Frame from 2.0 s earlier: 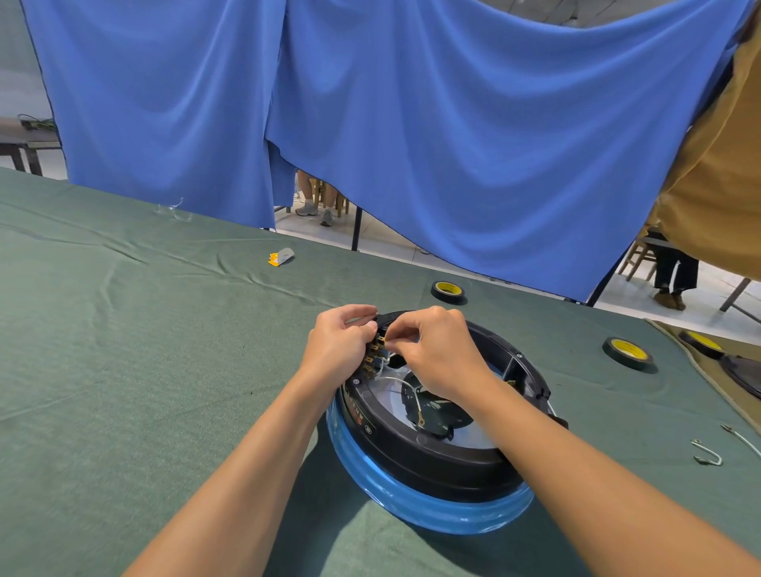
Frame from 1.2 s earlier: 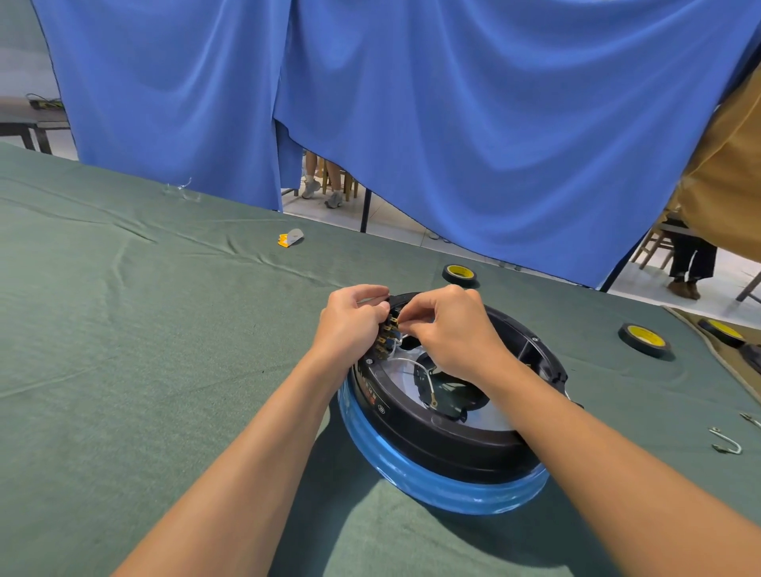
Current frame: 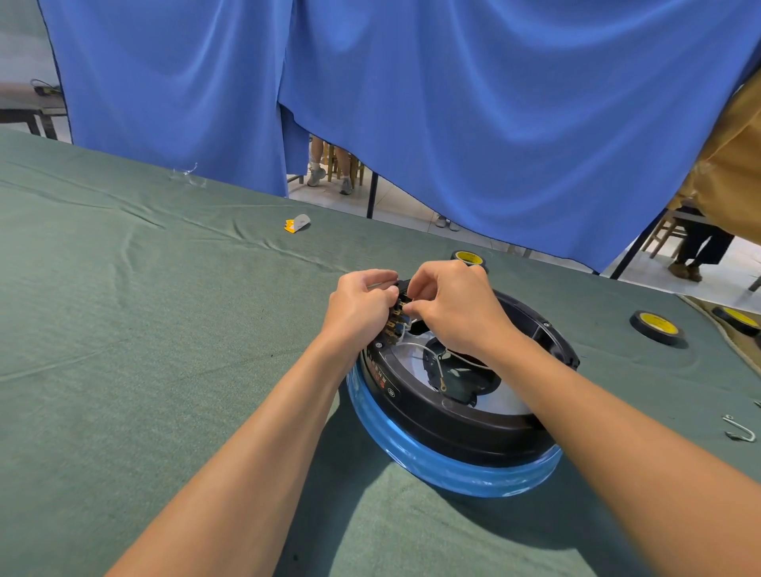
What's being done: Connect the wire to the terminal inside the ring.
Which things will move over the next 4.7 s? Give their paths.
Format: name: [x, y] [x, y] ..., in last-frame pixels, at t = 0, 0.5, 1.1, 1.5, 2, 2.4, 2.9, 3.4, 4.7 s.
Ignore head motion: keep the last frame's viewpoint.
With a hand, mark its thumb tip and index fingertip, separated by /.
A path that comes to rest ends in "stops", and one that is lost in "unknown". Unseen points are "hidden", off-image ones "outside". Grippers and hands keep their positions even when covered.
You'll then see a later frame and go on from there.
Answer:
white wire with brass terminal: [408, 326] [407, 325] [421, 323] [431, 322] stops
short bent white wire: [746, 429] [746, 429] [746, 429] [746, 429] [703, 413] [665, 397] [642, 360] [577, 331] [399, 326]
left hand: [391, 293]/[398, 276] [388, 294]/[394, 278] [431, 293]/[429, 282] [607, 361]/[568, 351] [616, 392]/[569, 376] [627, 370]/[612, 347] [619, 328]/[634, 326] [574, 292]/[599, 288] [374, 299]/[399, 294]
right hand: [402, 302]/[404, 297] [401, 303]/[399, 295] [557, 338]/[552, 343] [632, 375]/[604, 365] [743, 444]/[698, 417] [658, 384]/[651, 357] [637, 336]/[643, 309] [590, 306]/[577, 292] [394, 302]/[396, 306]

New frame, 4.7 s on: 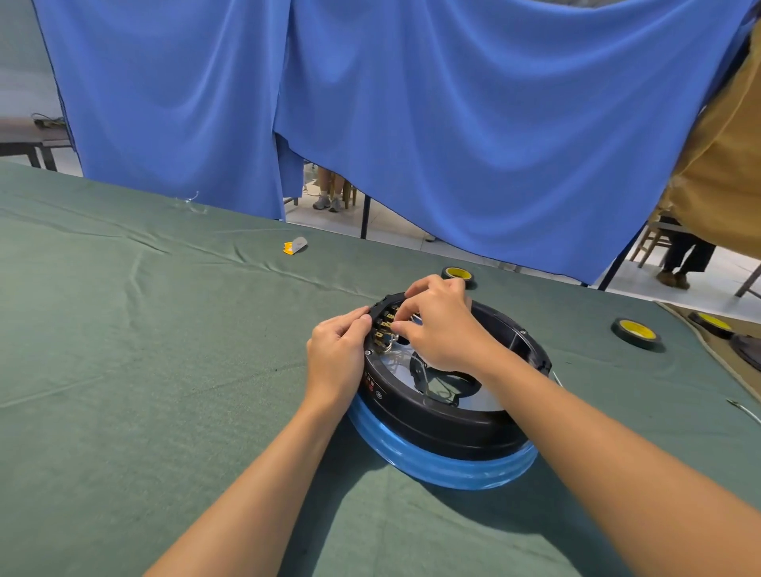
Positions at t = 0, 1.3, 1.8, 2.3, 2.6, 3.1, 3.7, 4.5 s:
short bent white wire: [394, 339] [391, 339] [415, 324] stops
long white wire: [746, 410] [746, 410] [746, 410] [746, 410] [746, 410] outside [699, 412] [535, 330]
left hand: [370, 314]/[393, 309] [365, 315]/[390, 320] [401, 313]/[406, 290] [606, 376]/[574, 357] [603, 405]/[582, 370] [601, 399]/[577, 372] [602, 377]/[588, 353] [516, 278]/[521, 281]
right hand: [388, 317]/[391, 320] [383, 313]/[385, 319] [497, 336]/[485, 340] [634, 380]/[620, 373] [683, 404]/[696, 411] [689, 399]/[691, 394] [642, 378]/[633, 368] [527, 290]/[523, 281]

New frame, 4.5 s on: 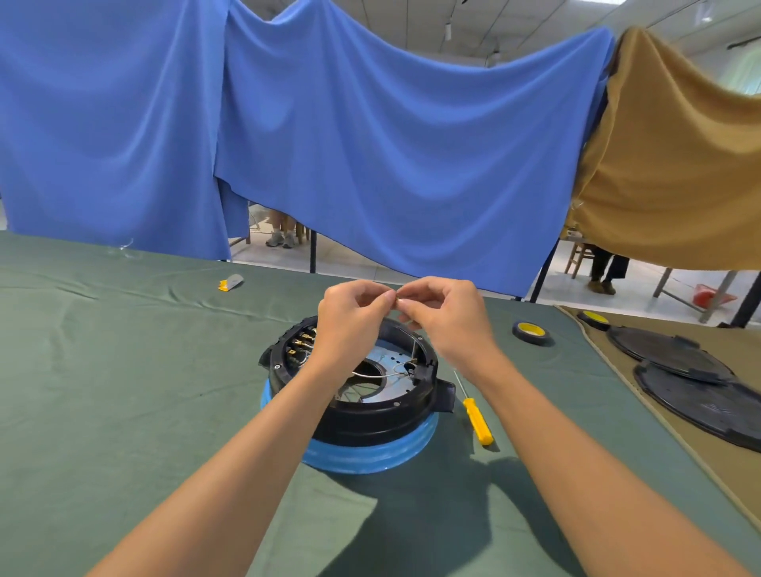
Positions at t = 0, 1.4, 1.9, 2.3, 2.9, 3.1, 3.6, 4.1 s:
long white wire: [410, 333] [311, 371] [312, 371] [315, 369] [320, 366] stops
left hand: [390, 292]/[397, 295] [274, 341]/[285, 334] [274, 340]/[286, 342] [273, 339]/[286, 339] [276, 342]/[288, 336] [276, 342]/[293, 344] [418, 358]/[417, 362] [481, 401]/[474, 390]
right hand: [399, 301]/[396, 295] [298, 349]/[296, 357] [297, 348]/[295, 356] [295, 349]/[296, 358] [290, 351]/[294, 355] [323, 338]/[321, 342] [492, 377]/[484, 379] [532, 440]/[533, 442]

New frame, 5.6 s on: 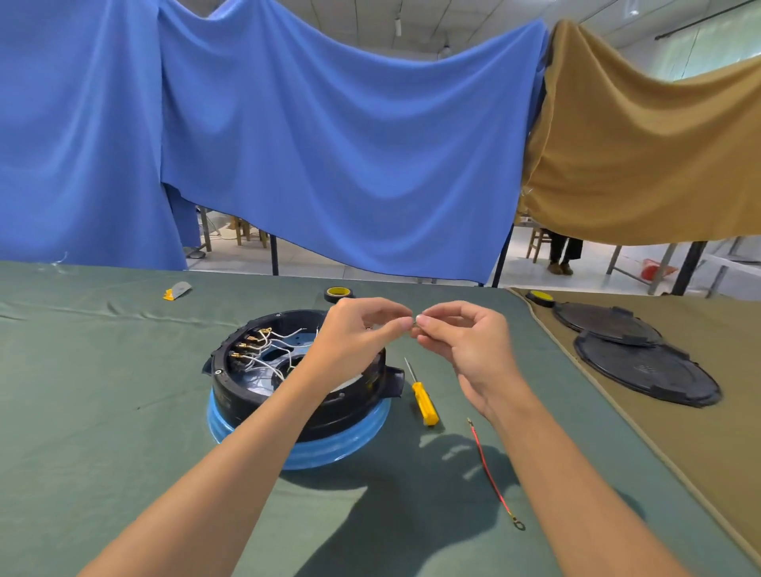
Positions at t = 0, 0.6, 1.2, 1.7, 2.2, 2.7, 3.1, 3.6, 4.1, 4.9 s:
round black and blue appliance housing: [300, 388] [298, 390] [288, 403] [289, 402] [290, 401] [290, 400] [289, 401] [288, 400] [288, 401] [284, 396]
yellow-green wire: [414, 324] [352, 350] [346, 358] [349, 360] [351, 357] [350, 359] [350, 359] hidden hidden [321, 359]
left hand: [408, 318]/[412, 315] [345, 330]/[350, 333] [333, 346]/[337, 348] [336, 348]/[343, 352] [343, 346]/[349, 344] [342, 343]/[347, 341] [342, 345]/[348, 344] [346, 342]/[353, 339] [354, 336]/[352, 339] [420, 370]/[416, 369]
right hand: [417, 321]/[421, 317] [355, 354]/[362, 347] [362, 344]/[364, 357] [366, 350]/[363, 346] [369, 348]/[366, 343] [370, 348]/[371, 340] [370, 349]/[372, 341] [371, 350]/[373, 342] [371, 353]/[370, 346] [459, 410]/[461, 409]

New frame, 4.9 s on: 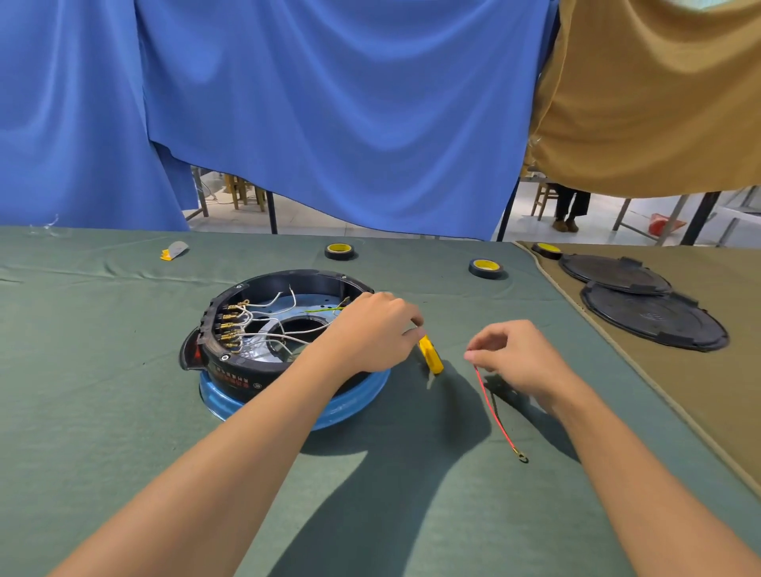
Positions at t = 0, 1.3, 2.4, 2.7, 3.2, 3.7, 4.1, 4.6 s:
red wire: [493, 413] [351, 307] [355, 309] stops
left hand: [425, 319]/[421, 319] [343, 301]/[348, 301] [355, 306]/[350, 300] [352, 304]/[350, 302] [352, 301]/[347, 301] [353, 303]/[349, 301] stops
right hand: [465, 358]/[467, 357] [377, 289]/[370, 293] [374, 296]/[371, 296] stops

